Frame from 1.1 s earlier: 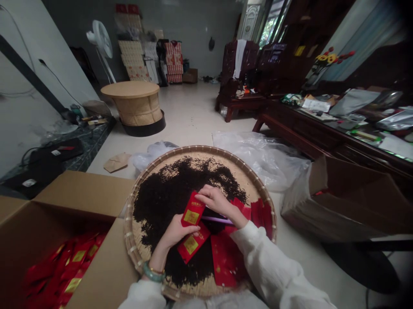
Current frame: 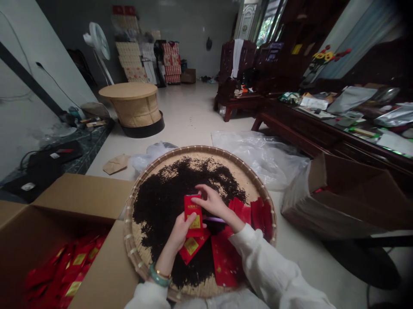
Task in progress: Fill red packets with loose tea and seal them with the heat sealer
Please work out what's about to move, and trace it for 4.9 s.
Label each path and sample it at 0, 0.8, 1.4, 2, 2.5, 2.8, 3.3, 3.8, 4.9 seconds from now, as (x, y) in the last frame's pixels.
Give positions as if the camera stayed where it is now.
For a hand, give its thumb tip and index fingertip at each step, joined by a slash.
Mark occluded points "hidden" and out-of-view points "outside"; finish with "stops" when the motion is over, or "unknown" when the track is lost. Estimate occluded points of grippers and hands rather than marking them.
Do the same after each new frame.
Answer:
red tea packet with gold label: (194, 215) (195, 224) (190, 219) (194, 221) (196, 229) (195, 230) (194, 227) (195, 230) (194, 234)
purple heat sealer: (216, 220) (213, 215) (211, 213) (206, 209) (204, 209) (204, 207) (206, 203) (203, 211) (203, 214)
left hand: (197, 213)/(198, 211) (200, 218)/(198, 210) (198, 216)/(196, 212) (203, 224)/(201, 218) (207, 226)/(203, 220) (188, 213)/(203, 224) (189, 212)/(203, 228) (189, 211)/(195, 208) (194, 208)/(196, 208)
right hand: (192, 199)/(193, 191) (191, 207)/(194, 210) (214, 219)/(212, 205) (206, 216)/(202, 203) (201, 211)/(198, 208) (202, 209)/(200, 211) (205, 207)/(201, 204) (200, 213)/(197, 212) (199, 216)/(194, 212)

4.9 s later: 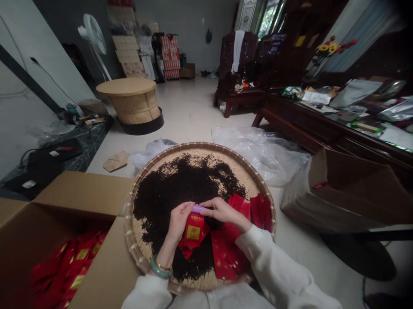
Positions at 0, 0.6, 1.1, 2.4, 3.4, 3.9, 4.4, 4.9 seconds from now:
red tea packet with gold label: (194, 230) (194, 230) (193, 226) (191, 213) (10, 254) hidden hidden hidden
red tea packet with gold label: (189, 249) (189, 249) (189, 249) (189, 249) (188, 246) (193, 221) (192, 227) (190, 231)
purple heat sealer: (203, 210) (203, 210) (201, 207) (215, 196) (225, 215) stops
left hand: (194, 205)/(195, 204) (194, 205)/(195, 204) (193, 200)/(195, 200) (192, 199)/(193, 202) (56, 231)/(90, 201) (196, 207)/(196, 212) (196, 208)/(197, 215) (194, 211)/(196, 215)
right hand: (198, 212)/(193, 208) (198, 212)/(194, 209) (198, 207)/(194, 205) (210, 202)/(207, 195) (203, 232)/(196, 218) (197, 205)/(191, 194) (195, 205)/(195, 206) (195, 214)/(193, 216)

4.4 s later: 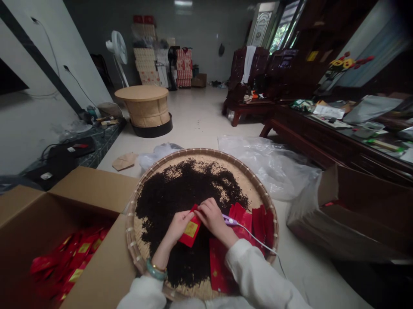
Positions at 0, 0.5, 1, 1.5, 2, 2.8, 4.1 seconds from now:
red tea packet with gold label: (190, 227) (188, 232) (190, 225) (186, 231) (185, 218) (165, 210) (179, 211)
left hand: (197, 213)/(197, 219) (194, 215)/(196, 220) (192, 219)/(197, 217) (192, 223)/(195, 212) (184, 223)/(186, 208) (173, 210)/(163, 202) (183, 215)/(178, 202)
right hand: (196, 209)/(196, 210) (195, 218)/(193, 220) (189, 229)/(196, 237) (188, 224)/(201, 233) (190, 202)/(184, 220) (187, 231)/(177, 215) (200, 181)/(187, 185)

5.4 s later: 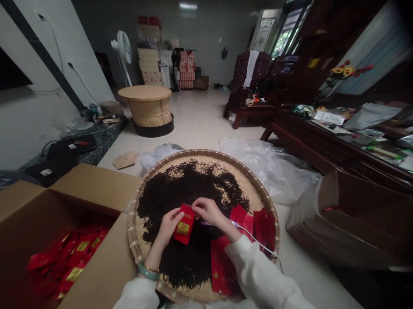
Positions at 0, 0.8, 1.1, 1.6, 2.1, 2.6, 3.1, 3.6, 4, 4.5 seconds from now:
red tea packet with gold label: (185, 225) (190, 227) (190, 229) (189, 225) (191, 232) (194, 234) stops
purple heat sealer: (225, 223) (225, 223) (225, 223) (212, 215) (201, 213) (204, 214) stops
left hand: (185, 213)/(185, 209) (190, 212)/(189, 215) (198, 222)/(197, 217) (196, 221)/(194, 215) (201, 227)/(198, 221) (193, 209)/(194, 210) (193, 210)/(194, 210) (199, 218)/(199, 223) (196, 213)/(198, 212) (202, 223)/(200, 223)
right hand: (191, 208)/(191, 210) (191, 211)/(194, 216) (192, 210)/(195, 218) (214, 222)/(212, 210) (198, 217)/(195, 212) (198, 217)/(195, 214) (197, 217)/(195, 214) (200, 215)/(197, 210) stops

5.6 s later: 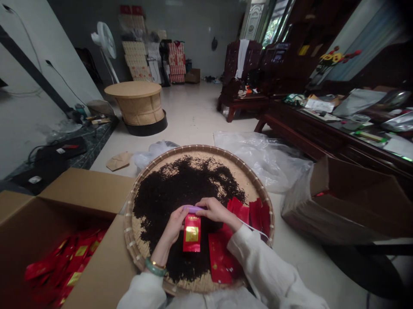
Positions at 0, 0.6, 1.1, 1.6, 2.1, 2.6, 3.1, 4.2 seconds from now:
red tea packet with gold label: (192, 232) (192, 232) (188, 225) (188, 226) (155, 211) hidden hidden hidden
purple heat sealer: (197, 209) (197, 209) (206, 197) (213, 204) stops
left hand: (191, 208)/(194, 208) (190, 207)/(193, 207) (189, 207)/(189, 207) (189, 206)/(188, 209) (146, 199)/(159, 192) (157, 205)/(169, 191) (185, 211)/(190, 203) (189, 211)/(192, 219)
right hand: (195, 213)/(192, 209) (195, 212)/(192, 209) (206, 201)/(206, 196) (192, 208)/(192, 210) (197, 212)/(199, 215) (213, 238)/(207, 237) (214, 234)/(209, 238) (192, 212)/(193, 216)

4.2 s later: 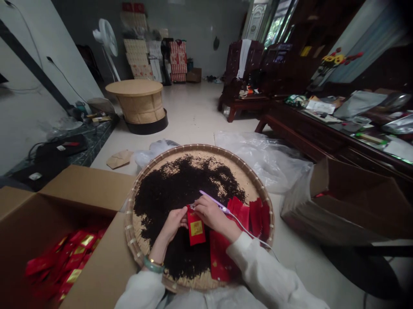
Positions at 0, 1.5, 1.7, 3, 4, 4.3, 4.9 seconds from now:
red tea packet with gold label: (196, 226) (190, 225) (188, 224) (184, 230) (168, 208) (166, 204) (177, 199)
left hand: (190, 209)/(192, 217) (193, 212)/(199, 210) (194, 212)/(199, 208) (184, 211)/(182, 208) (160, 198)/(155, 198) (163, 196)/(158, 196) (178, 203)/(175, 204)
right hand: (192, 210)/(193, 214) (191, 215)/(203, 225) (192, 209)/(190, 219) (186, 218)/(188, 215) (179, 244)/(175, 227) (179, 245)/(170, 225) (192, 196)/(189, 194)

